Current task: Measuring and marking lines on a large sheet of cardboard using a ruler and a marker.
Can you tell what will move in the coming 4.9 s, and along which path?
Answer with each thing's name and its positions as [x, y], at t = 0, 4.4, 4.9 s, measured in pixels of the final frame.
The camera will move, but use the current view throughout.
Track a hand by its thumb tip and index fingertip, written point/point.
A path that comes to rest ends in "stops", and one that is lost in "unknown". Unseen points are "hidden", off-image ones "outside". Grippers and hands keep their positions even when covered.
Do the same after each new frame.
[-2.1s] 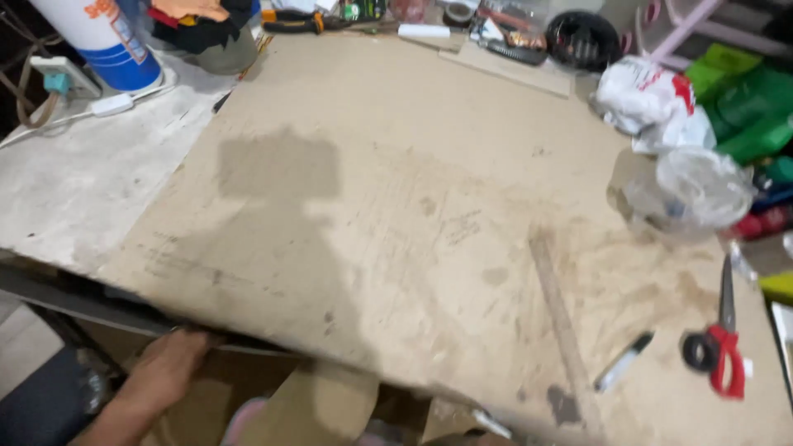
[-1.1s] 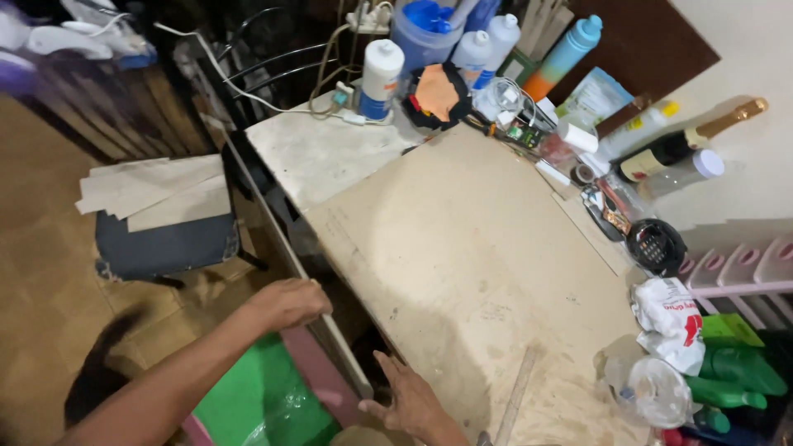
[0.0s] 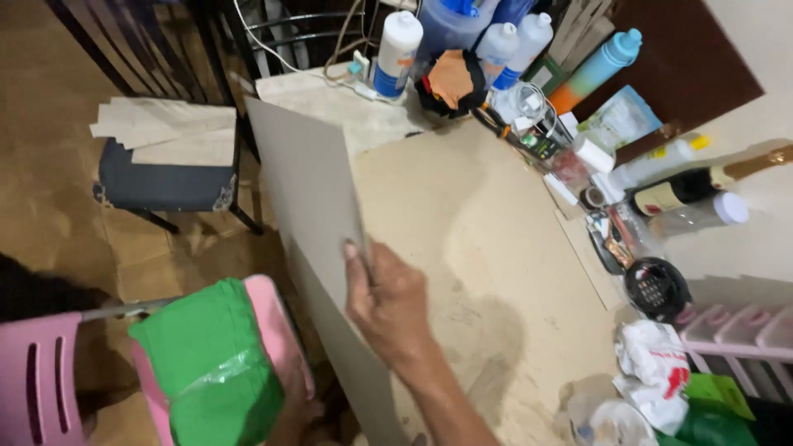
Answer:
right hand: [347, 252]/[347, 267] outside outside

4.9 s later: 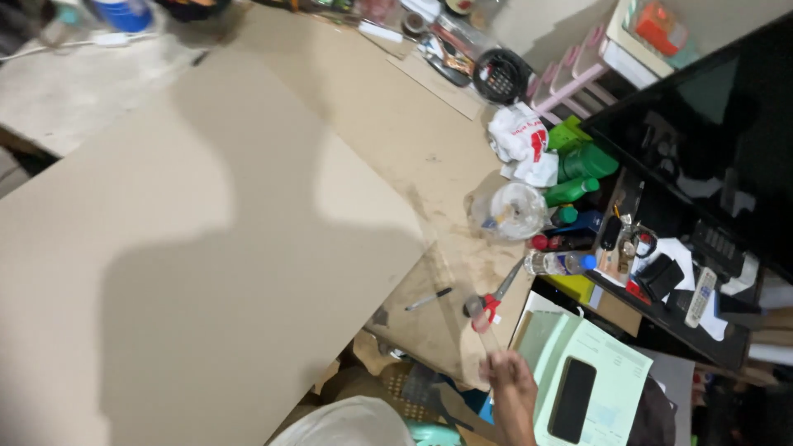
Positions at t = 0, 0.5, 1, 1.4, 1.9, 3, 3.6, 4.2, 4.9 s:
large cardboard sheet: hidden [209, 236] [224, 229] [197, 238] [207, 232] stops
clear plastic ruler: [465, 310] [438, 226] [422, 238] [391, 229] [369, 230] [398, 248] [383, 236] [396, 211] [400, 209]
right hand: [496, 352]/[494, 354] [509, 248]/[505, 241] [493, 231]/[497, 224] [464, 213]/[465, 206] [434, 194]/[432, 190] [437, 196]/[432, 196] [445, 241]/[443, 239] stops

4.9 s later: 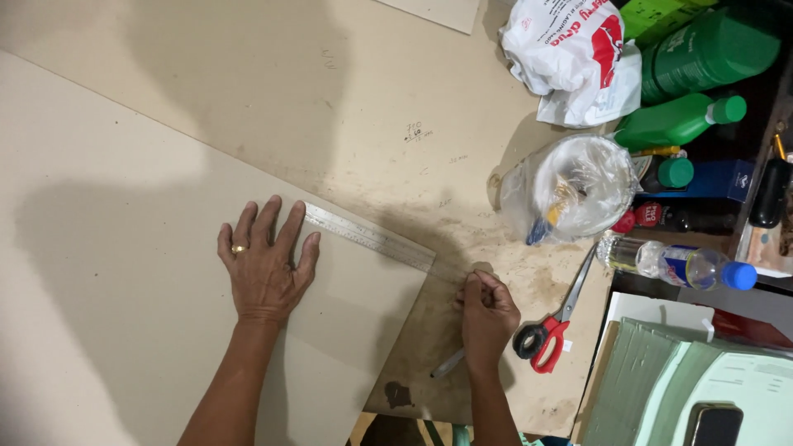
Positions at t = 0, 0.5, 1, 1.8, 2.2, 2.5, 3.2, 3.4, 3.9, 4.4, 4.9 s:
clear plastic ruler: [390, 245] [387, 244] [388, 246] [380, 279] [380, 276] [379, 275] [384, 276] [385, 277] [365, 276] [358, 279] [372, 283]
gray and black marker: [452, 361] [452, 361] [452, 361] [452, 361] [452, 361] [452, 361] [465, 367] [487, 336] [279, 196] [243, 220] [456, 297]
left hand: [313, 232]/[300, 209] [313, 225]/[296, 209] [316, 224]/[293, 216] [307, 261]/[285, 251] [309, 258]/[286, 245] [310, 257]/[286, 244] [319, 257]/[290, 247] [317, 260]/[289, 247] [311, 261]/[277, 253] [306, 258]/[274, 257] [298, 259]/[268, 253]
right hand: [474, 277]/[473, 272] [475, 280]/[475, 274] [473, 275]/[476, 269] [463, 305]/[463, 299] [462, 306]/[461, 299] [461, 306]/[460, 298] [493, 378]/[482, 356] [481, 346]/[473, 338] [278, 215]/[277, 216] [250, 234]/[277, 251] [450, 292]/[467, 289]

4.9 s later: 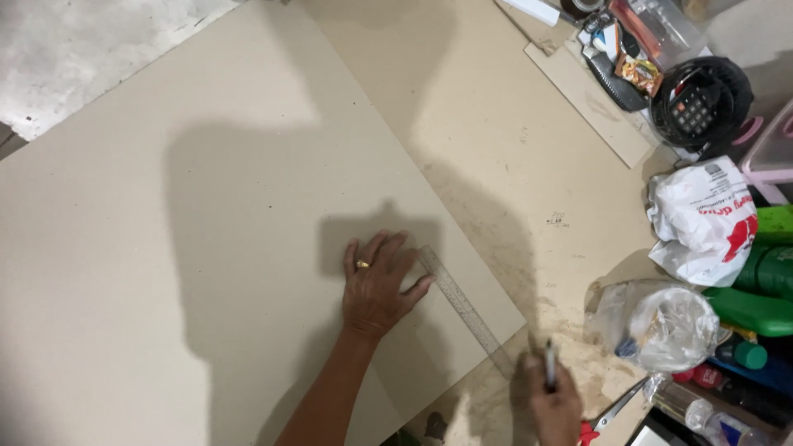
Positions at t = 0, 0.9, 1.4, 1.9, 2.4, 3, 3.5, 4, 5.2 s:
clear plastic ruler: [473, 320] [389, 221] [381, 215] [382, 213] [384, 213] [383, 216] [377, 211] [367, 206] [388, 222]
gray and black marker: [550, 367] [460, 267] [465, 263] [470, 263] [468, 258] [464, 259] [418, 115] [316, 85] [445, 289]
left hand: [430, 272]/[413, 256] [346, 189]/[330, 161] [335, 180]/[324, 153] [349, 191]/[323, 155] [354, 192]/[325, 155] [354, 195]/[325, 156] [351, 191]/[321, 154] [345, 186]/[318, 145] [331, 184]/[304, 151]
right hand: [530, 357]/[537, 361] [440, 276]/[440, 274] [437, 273]/[434, 274] [438, 272]/[437, 274] [438, 270]/[435, 275] [436, 273]/[438, 283] [420, 126]/[399, 161] [311, 98]/[323, 133] [444, 293]/[460, 278]

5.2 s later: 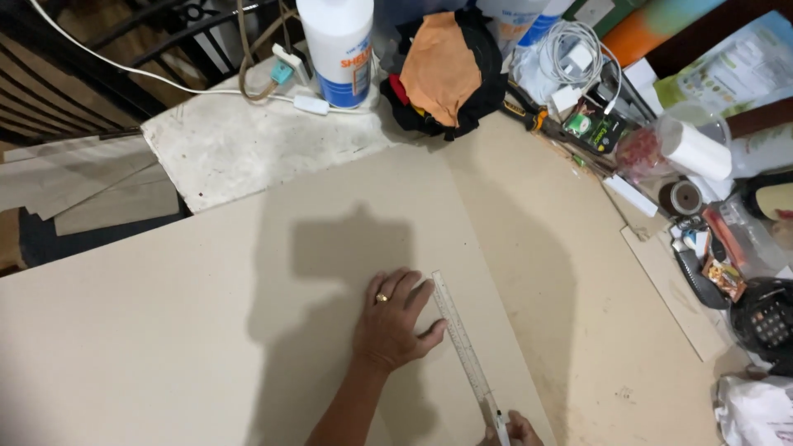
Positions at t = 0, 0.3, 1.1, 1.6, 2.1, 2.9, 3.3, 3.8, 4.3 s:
clear plastic ruler: [466, 349] [459, 344] [415, 252] [415, 252] [417, 258] [407, 231] [410, 238] stops
gray and black marker: [503, 430] [505, 424] [466, 326] [468, 327] [468, 327] [460, 306] [461, 307] [463, 306] [475, 320]
left hand: [440, 318]/[428, 286] [431, 307]/[421, 273] [407, 287]/[404, 252] [405, 288]/[404, 253] [409, 286]/[403, 250] [405, 289]/[404, 254] [411, 288]/[405, 253] [389, 230]/[397, 199] [385, 188]/[385, 166]
right hand: [494, 426]/[512, 413] [493, 419]/[486, 425] [446, 323]/[444, 328] [447, 322]/[445, 327] [447, 325]/[448, 324] [438, 301]/[437, 303] [439, 305]/[439, 304] [440, 302]/[440, 302] [445, 314]/[450, 313]

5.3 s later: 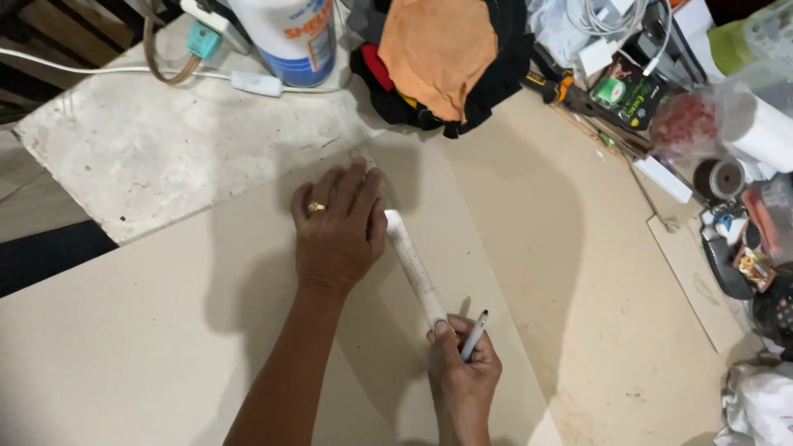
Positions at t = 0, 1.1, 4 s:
gray and black marker: [475, 336] [475, 334] [510, 327]
right hand: [442, 324]/[445, 321] [444, 324]/[445, 322] [466, 329]/[467, 330]

